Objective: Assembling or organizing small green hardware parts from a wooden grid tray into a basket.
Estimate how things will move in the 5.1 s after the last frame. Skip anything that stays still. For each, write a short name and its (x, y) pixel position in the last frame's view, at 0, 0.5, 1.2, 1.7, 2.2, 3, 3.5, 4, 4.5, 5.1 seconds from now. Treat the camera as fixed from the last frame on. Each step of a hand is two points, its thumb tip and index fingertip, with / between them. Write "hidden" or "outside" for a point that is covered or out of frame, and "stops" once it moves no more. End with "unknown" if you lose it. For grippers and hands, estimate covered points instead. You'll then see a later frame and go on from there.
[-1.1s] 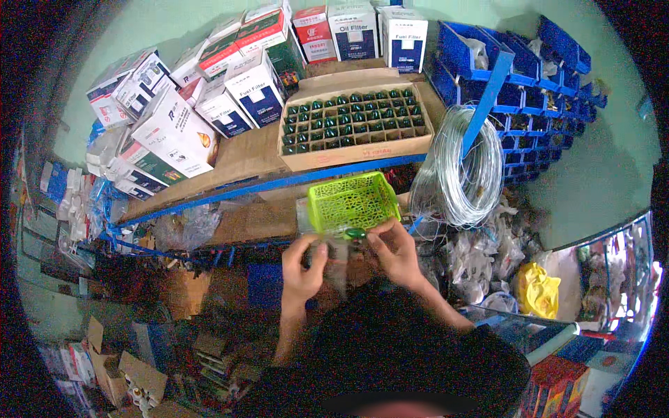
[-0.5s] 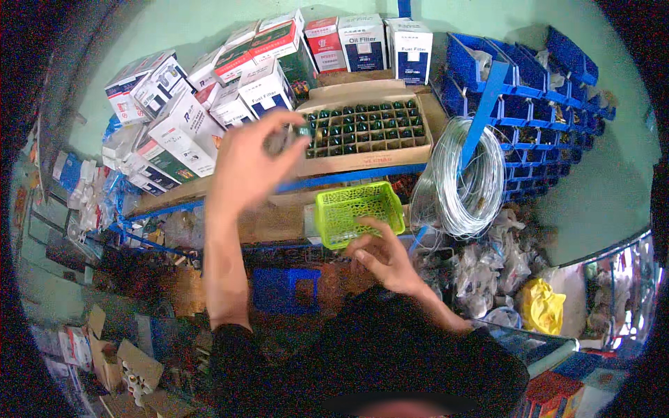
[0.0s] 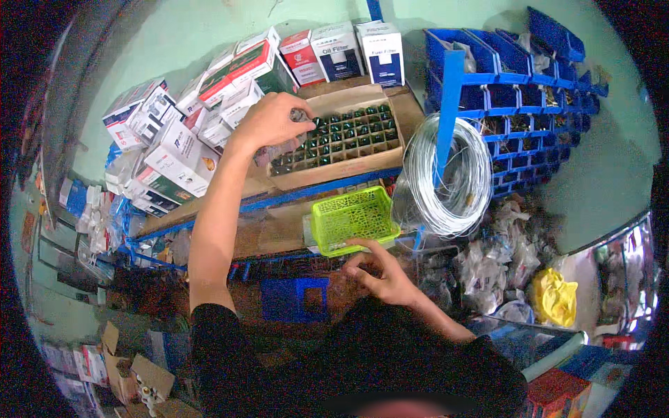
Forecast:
green glass bulb: (311, 135) (309, 121) (331, 224) (316, 248) (314, 246) (325, 246) (328, 246) (312, 120) hidden hidden
green glass bulb: (311, 145) (311, 145) (311, 145) (311, 145) (311, 145) (311, 145) (311, 145) (311, 145) (327, 128) (310, 124)
small gray wiping cloth: (284, 141) (287, 146) (288, 245) (305, 238) (317, 250) (309, 253) (304, 260) (293, 132) (310, 135) (281, 137)
left hand: (310, 127)/(308, 115) (315, 129)/(311, 123) (308, 223)/(308, 211) (288, 229)/(294, 224) (309, 245)/(302, 232) (307, 249)/(306, 234) (317, 257)/(316, 234) (306, 125)/(306, 110) (326, 126)/(324, 116) (300, 133)/(298, 125)
right hand: (351, 273)/(347, 242) (353, 273)/(349, 243) (348, 234)/(350, 222) (330, 256)/(335, 248) (328, 256)/(334, 246) (338, 255)/(341, 248) (342, 259)/(346, 242) (347, 267)/(353, 235) (354, 261)/(359, 232) (349, 250)/(352, 225)

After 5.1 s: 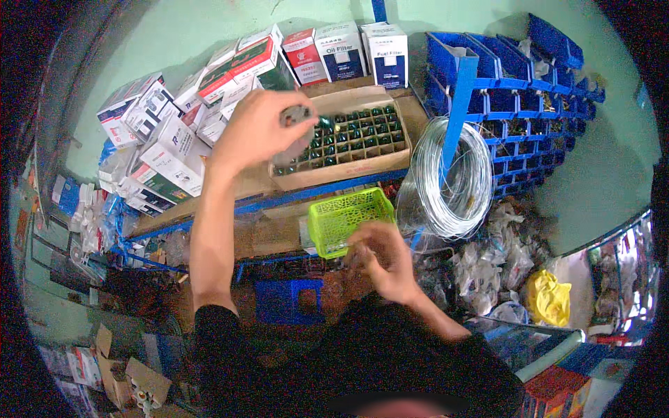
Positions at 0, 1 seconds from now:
green glass bulb: (324, 122) (337, 258)
small gray wiping cloth: (294, 134) (316, 262)
left hand: (313, 131)/(311, 122) (328, 268)/(322, 247)
right hand: (358, 250)/(361, 225) (342, 259)/(341, 252)

